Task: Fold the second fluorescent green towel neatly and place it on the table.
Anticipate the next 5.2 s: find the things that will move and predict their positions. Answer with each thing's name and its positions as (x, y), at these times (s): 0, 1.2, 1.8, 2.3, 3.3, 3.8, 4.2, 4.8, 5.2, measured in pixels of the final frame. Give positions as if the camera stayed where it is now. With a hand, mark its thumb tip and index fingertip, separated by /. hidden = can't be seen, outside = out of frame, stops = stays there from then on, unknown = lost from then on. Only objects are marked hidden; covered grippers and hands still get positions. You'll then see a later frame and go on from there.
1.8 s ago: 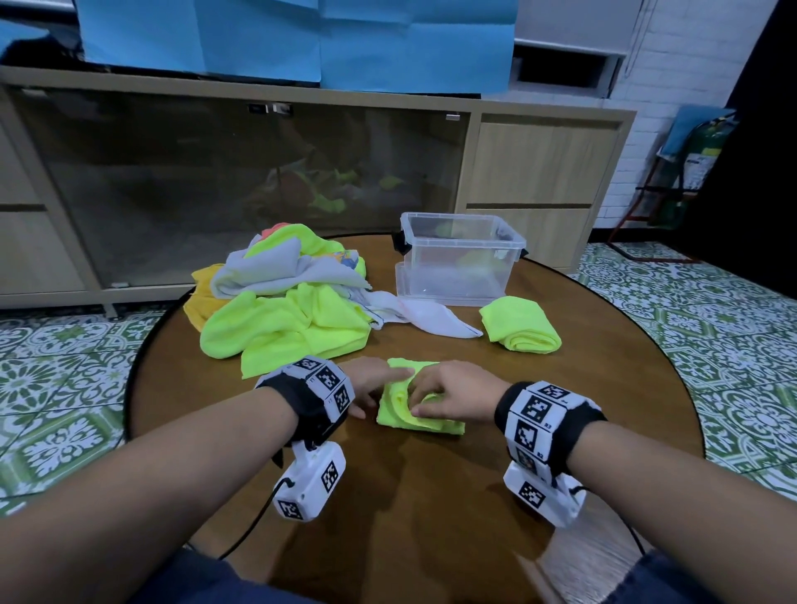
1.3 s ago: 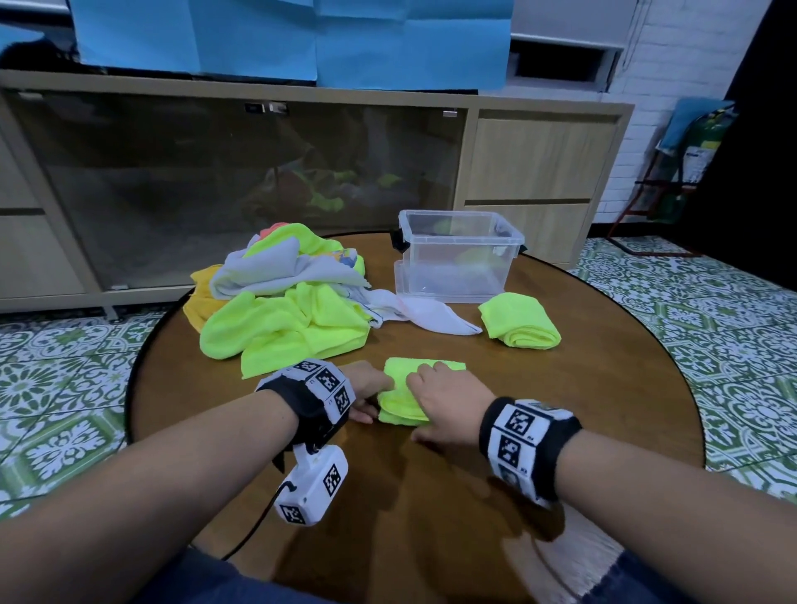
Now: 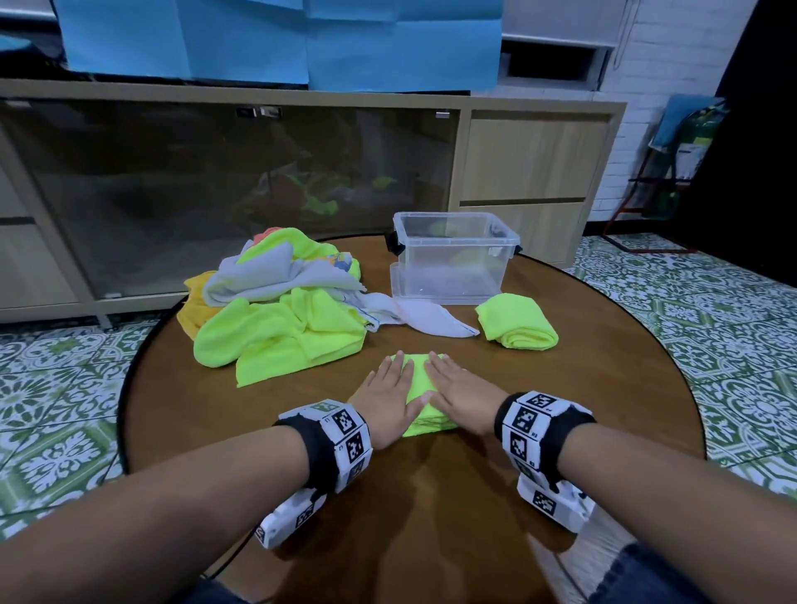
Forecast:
fluorescent green towel: (422, 394) (427, 388) (422, 382) (425, 341) (394, 332) (402, 320) (396, 313) (402, 311) (406, 304)
left hand: (426, 396)/(409, 360) (426, 393)/(408, 359) (412, 381)/(379, 356) (413, 307)/(385, 326) (400, 309)/(390, 311) (405, 308)/(398, 324) (397, 296)/(371, 298) (399, 299)/(381, 295) (403, 298)/(384, 285)
right hand: (425, 393)/(428, 361) (438, 366)/(448, 383) (429, 359)/(455, 371) (437, 318)/(440, 331) (409, 300)/(414, 320) (416, 292)/(419, 312) (418, 316)/(415, 316) (423, 307)/(423, 314) (426, 304)/(427, 304)

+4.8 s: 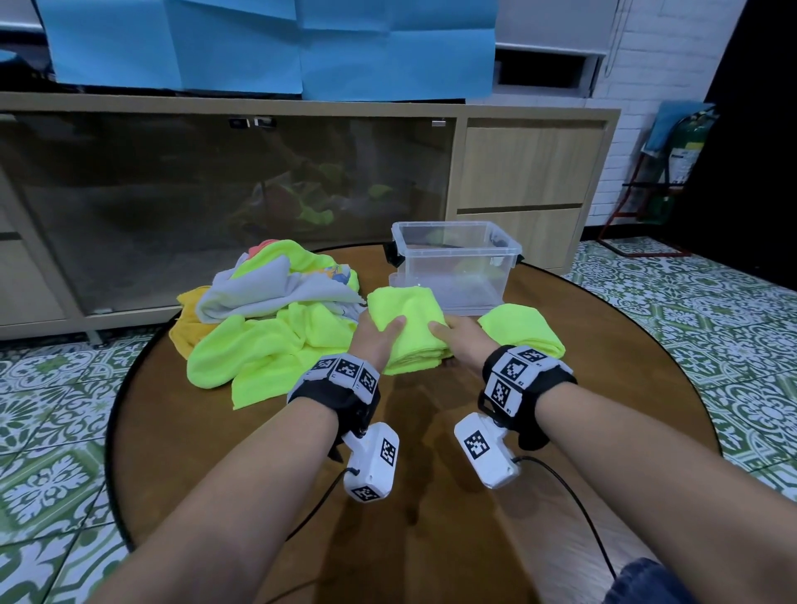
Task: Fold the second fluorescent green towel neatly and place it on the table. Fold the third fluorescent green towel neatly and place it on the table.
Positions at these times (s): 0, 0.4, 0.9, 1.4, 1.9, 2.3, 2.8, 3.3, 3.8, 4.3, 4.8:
fluorescent green towel: (408, 329) (412, 322) (500, 303) (513, 311) (526, 291) (518, 305) (511, 305) (525, 298) stops
fluorescent green towel: (268, 351) (268, 351) (272, 338) (271, 341) (274, 341) (277, 344) (277, 342) (302, 325) (348, 351) (378, 381) (419, 332)
left hand: (401, 312)/(383, 308) (406, 311)/(385, 297) (329, 318)/(330, 299) (325, 355)/(317, 320) (322, 358)/(317, 326) (323, 362)/(317, 328) (345, 374)/(318, 341) (319, 300)/(317, 297) (360, 290)/(340, 267) (384, 276)/(379, 251) (258, 265)/(257, 270)
right hand: (427, 321)/(426, 328) (430, 318)/(430, 317) (531, 300)/(532, 280) (546, 302)/(552, 309) (561, 288)/(561, 285) (549, 289)/(559, 286) (505, 318)/(520, 304) (442, 314)/(436, 309) (404, 287)/(384, 283) (423, 268)/(406, 267) (556, 282)/(556, 290)

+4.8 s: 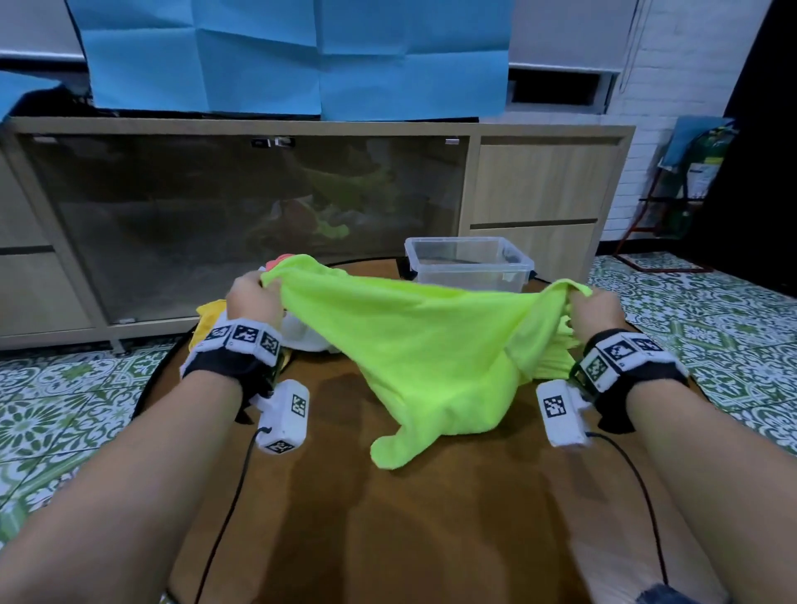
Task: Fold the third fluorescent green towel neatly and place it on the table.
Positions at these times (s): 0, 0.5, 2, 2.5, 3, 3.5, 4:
fluorescent green towel: (430, 349) (417, 378) (390, 391) (411, 396) (427, 396) (422, 373) (445, 305)
left hand: (274, 279)/(273, 284) (386, 316)/(357, 319) (304, 281)/(293, 296) (390, 353)/(406, 313) (397, 400)/(393, 389) (394, 314)/(351, 299) (291, 188)/(290, 200)
right hand: (569, 299)/(568, 307) (413, 332)/(406, 287) (466, 341)/(478, 336) (456, 348)/(440, 346) (465, 336)/(448, 336) (498, 322)/(496, 302) (600, 185)/(583, 185)

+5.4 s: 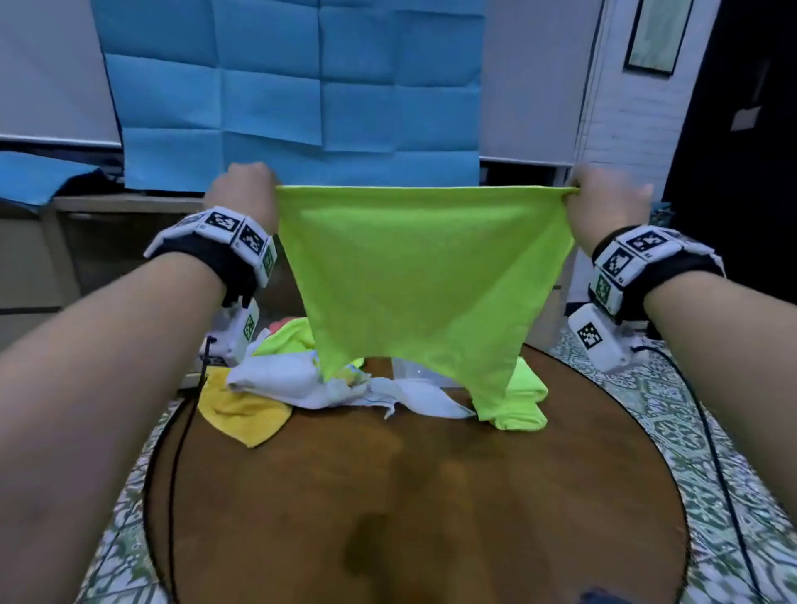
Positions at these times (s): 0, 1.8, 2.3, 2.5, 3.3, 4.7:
fluorescent green towel: (423, 286) (407, 467) (416, 473) (423, 484) (419, 490) (425, 497)
left hand: (247, 193)/(264, 191) (361, 474)/(347, 440) (404, 465)/(394, 434) (403, 479)/(389, 443) (370, 453)/(358, 428) (421, 488)/(403, 489)
right hand: (587, 193)/(573, 187) (452, 468)/(458, 437) (443, 463)/(454, 431) (445, 476)/(456, 440) (450, 455)/(454, 429) (431, 443)/(428, 426)

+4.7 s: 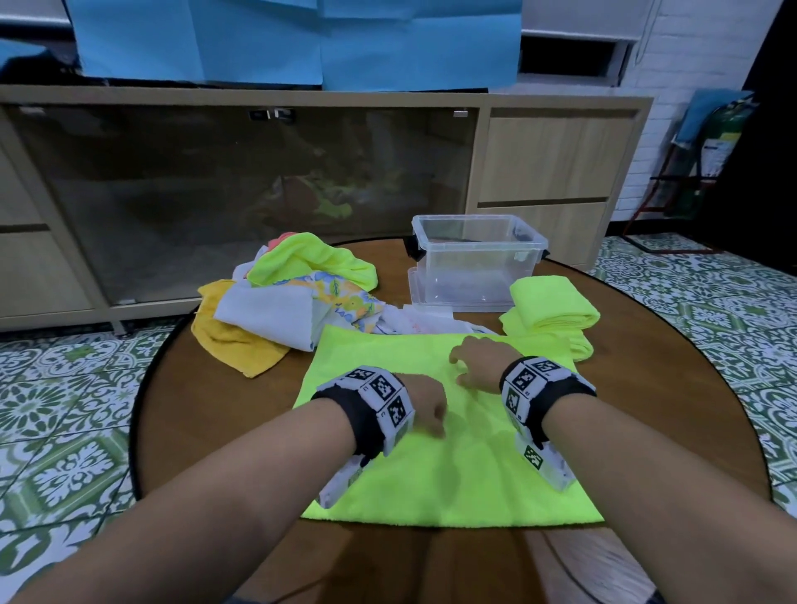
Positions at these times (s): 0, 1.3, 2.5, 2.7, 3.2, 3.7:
fluorescent green towel: (448, 436) (435, 421) (443, 416) (443, 414) (437, 413) (435, 417)
left hand: (444, 427)/(423, 427) (307, 364)/(303, 361) (375, 422)/(348, 384) (343, 404)/(337, 380) (342, 358)/(341, 350) (330, 361)/(334, 337)
right hand: (455, 377)/(452, 357) (540, 369)/(541, 373) (529, 402)/(536, 400) (538, 402)/(537, 404) (556, 348)/(546, 350) (548, 363)/(530, 349)

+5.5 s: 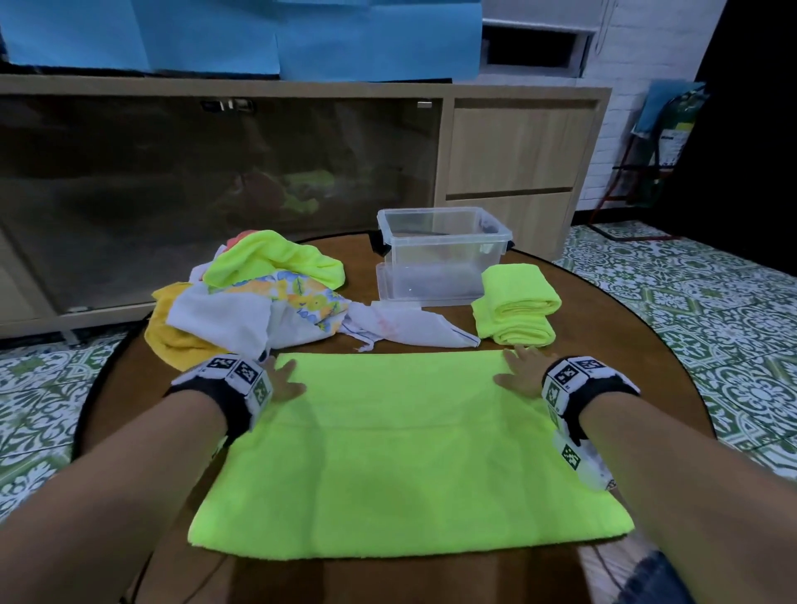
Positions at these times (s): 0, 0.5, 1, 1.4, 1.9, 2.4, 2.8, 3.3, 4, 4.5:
fluorescent green towel: (408, 448) (413, 446) (409, 445) (404, 416) (410, 418) (406, 417) stops
right hand: (495, 378)/(507, 350) (544, 423)/(549, 418) (554, 415)/(558, 415) (556, 335)/(547, 340) (552, 345)/(545, 349) (525, 358)/(522, 351) (515, 351)/(517, 353) (519, 339)/(523, 340) (522, 344)/(522, 343) (512, 344)/(540, 348)

